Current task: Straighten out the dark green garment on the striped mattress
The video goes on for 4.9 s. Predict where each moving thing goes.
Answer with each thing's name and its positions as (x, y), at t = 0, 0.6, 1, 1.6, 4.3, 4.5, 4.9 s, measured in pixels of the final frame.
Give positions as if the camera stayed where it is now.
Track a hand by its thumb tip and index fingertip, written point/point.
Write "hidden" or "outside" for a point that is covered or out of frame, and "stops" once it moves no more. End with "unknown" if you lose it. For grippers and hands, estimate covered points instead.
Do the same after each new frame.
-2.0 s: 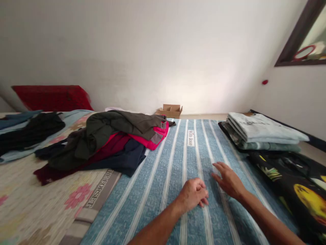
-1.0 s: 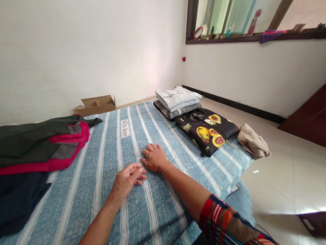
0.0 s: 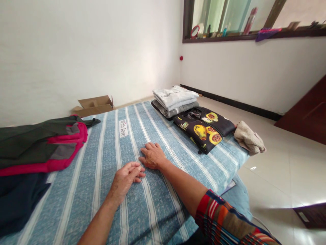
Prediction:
dark green garment: (31, 142) (31, 142) (31, 142) (31, 142) (107, 169) (107, 170) (107, 172)
left hand: (142, 166)/(141, 166) (142, 167)/(141, 167) (142, 168)/(140, 167) (141, 170)/(139, 169) (122, 214)/(127, 212) unknown
right hand: (139, 159)/(142, 154) (139, 159)/(142, 154) (139, 159)/(142, 155) (139, 159)/(142, 155) (144, 165)/(142, 161) stops

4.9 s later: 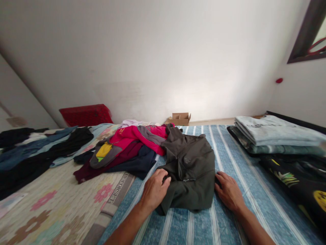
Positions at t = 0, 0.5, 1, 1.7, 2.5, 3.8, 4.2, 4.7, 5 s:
dark green garment: (188, 169) (188, 169) (188, 170) (188, 170) (186, 174) (187, 184) stops
left hand: (169, 178)/(171, 176) (168, 181)/(165, 172) (167, 174)/(164, 163) (168, 168)/(168, 173) (177, 177)/(176, 180) (187, 196)/(183, 199) (185, 189)/(186, 192) (185, 190)/(188, 194) (186, 191)/(187, 191)
right hand: (216, 183)/(212, 177) (216, 183)/(213, 178) (216, 184)/(213, 179) (216, 184)/(214, 178) (216, 183)/(213, 179) (209, 193)/(203, 187) (210, 191)/(204, 185) (212, 188)/(205, 180) (210, 188)/(204, 182)

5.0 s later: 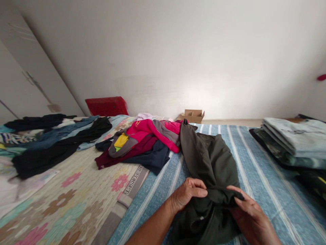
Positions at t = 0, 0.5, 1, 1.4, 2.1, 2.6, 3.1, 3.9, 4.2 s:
dark green garment: (210, 189) (211, 189) (210, 189) (209, 186) (209, 186) (208, 185) (210, 182) stops
left hand: (206, 195)/(205, 195) (202, 195)/(198, 189) (202, 188)/(202, 190) (199, 180)/(193, 190) (200, 179)/(197, 187) (203, 181)/(197, 189) (203, 180)/(201, 181) stops
right hand: (236, 198)/(227, 188) (224, 204)/(219, 190) (228, 203)/(221, 190) (232, 198)/(221, 185) (233, 196)/(221, 183) (234, 194)/(225, 180) (235, 191)/(229, 177) stops

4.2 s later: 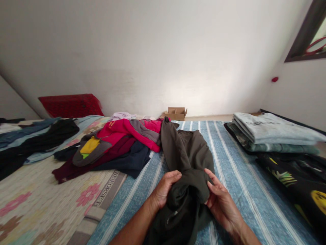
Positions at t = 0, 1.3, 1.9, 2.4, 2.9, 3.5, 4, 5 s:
left hand: (182, 176)/(182, 179) (185, 180)/(183, 183) (186, 185)/(184, 183) (185, 184)/(183, 182) (185, 182)/(183, 180) stops
right hand: (208, 183)/(205, 169) (204, 194)/(199, 183) (207, 189)/(204, 181) (207, 187)/(203, 179) (207, 184)/(202, 178) stops

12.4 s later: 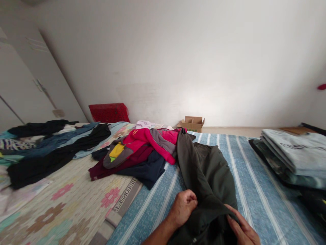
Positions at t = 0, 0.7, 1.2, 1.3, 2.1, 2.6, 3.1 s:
dark green garment: (209, 193) (207, 197) (207, 200) (207, 200) (214, 206) (214, 206) (209, 207)
left hand: (196, 204)/(196, 204) (197, 198)/(197, 200) (196, 197)/(199, 190) (196, 198)/(200, 189) (202, 210)/(211, 192) (211, 201)/(215, 203) (199, 195)/(195, 197)

